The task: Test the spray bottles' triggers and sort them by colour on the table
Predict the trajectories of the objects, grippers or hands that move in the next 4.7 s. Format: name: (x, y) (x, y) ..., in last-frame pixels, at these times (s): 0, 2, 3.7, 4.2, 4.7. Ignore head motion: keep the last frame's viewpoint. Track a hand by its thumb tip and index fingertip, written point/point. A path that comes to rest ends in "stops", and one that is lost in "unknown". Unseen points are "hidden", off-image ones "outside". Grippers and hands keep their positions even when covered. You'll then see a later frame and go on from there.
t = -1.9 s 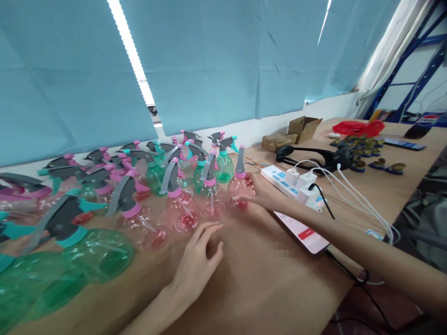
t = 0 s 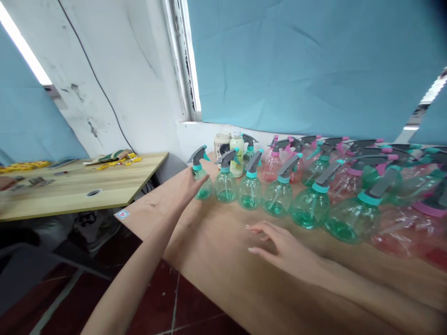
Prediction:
right hand: (254, 249)/(248, 233) (386, 308)/(358, 235) (385, 302)/(354, 248) (385, 302)/(353, 250) (391, 304)/(358, 256)

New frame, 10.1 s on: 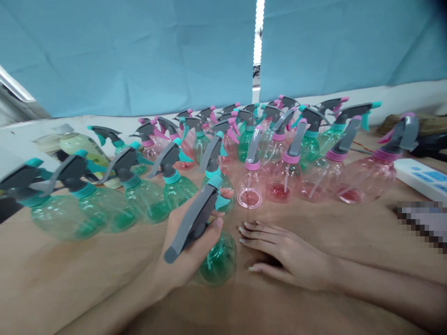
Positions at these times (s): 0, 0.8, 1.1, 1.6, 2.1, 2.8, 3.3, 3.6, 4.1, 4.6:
left hand: (222, 220)/(230, 195) (221, 220)/(230, 197) (220, 220)/(229, 198) (216, 220)/(227, 212) (217, 219)/(227, 199) stops

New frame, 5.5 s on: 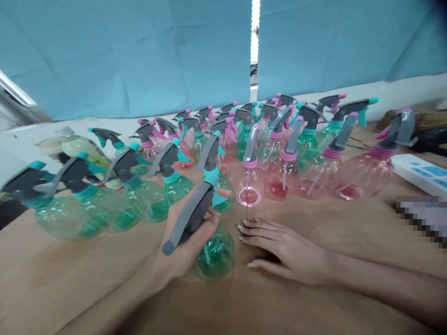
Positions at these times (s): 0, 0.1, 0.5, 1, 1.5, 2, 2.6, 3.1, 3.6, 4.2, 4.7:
green spray bottle with grey head: (210, 237) (212, 236) (212, 236) (211, 235) (211, 235) (211, 235) (209, 238) (211, 236) (208, 240) (187, 250) outside
left hand: (216, 219)/(224, 200) (217, 215)/(223, 194) (220, 213)/(222, 195) (220, 214)/(223, 194) (219, 214)/(220, 201) (218, 214)/(221, 204) (215, 218)/(221, 209) (218, 209)/(227, 196) (223, 216)/(219, 193) (191, 249)/(186, 218) outside
right hand: (253, 270)/(239, 240) (253, 270)/(239, 239) (253, 269)/(238, 239) (253, 270)/(238, 239) (253, 270)/(238, 239) (253, 270)/(237, 239) (254, 269)/(239, 240) (252, 269)/(239, 239) (252, 270)/(239, 239) (237, 275)/(234, 241) (117, 294)/(132, 263)

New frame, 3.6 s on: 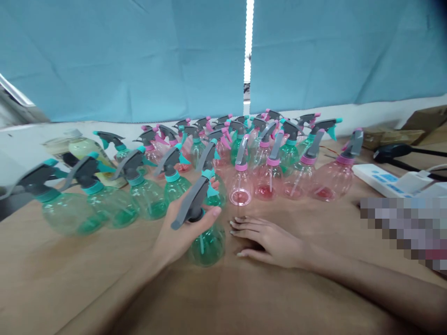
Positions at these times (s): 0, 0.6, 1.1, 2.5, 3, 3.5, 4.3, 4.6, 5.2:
green spray bottle with grey head: (204, 229) (190, 235) outside (30, 222) (34, 215) stops
green spray bottle with grey head: (63, 205) (63, 205) (63, 205) (67, 219) (64, 255) (57, 322) (213, 242) (208, 229) (208, 223)
left hand: (217, 208)/(214, 191) (190, 235)/(186, 212) outside (8, 218)/(19, 209) outside (58, 295)/(75, 258) (222, 217)/(230, 195) (214, 206)/(223, 187) (217, 207)/(227, 192)
right hand: (241, 258)/(231, 234) (228, 264)/(226, 236) (122, 278)/(133, 253) (41, 241)/(74, 196) unknown

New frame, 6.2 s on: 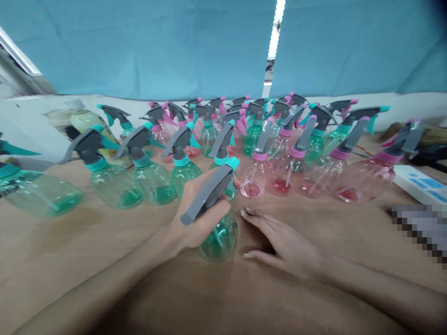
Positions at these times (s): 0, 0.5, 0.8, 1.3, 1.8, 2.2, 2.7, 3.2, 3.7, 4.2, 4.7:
left hand: (223, 202)/(235, 190) (225, 199)/(239, 177) (227, 198)/(240, 179) (227, 198)/(240, 180) (224, 200)/(238, 181) (224, 201)/(239, 181) (224, 200)/(239, 182) (223, 199)/(237, 185) (221, 203)/(230, 198) (227, 201)/(240, 182) (227, 199)/(241, 181)

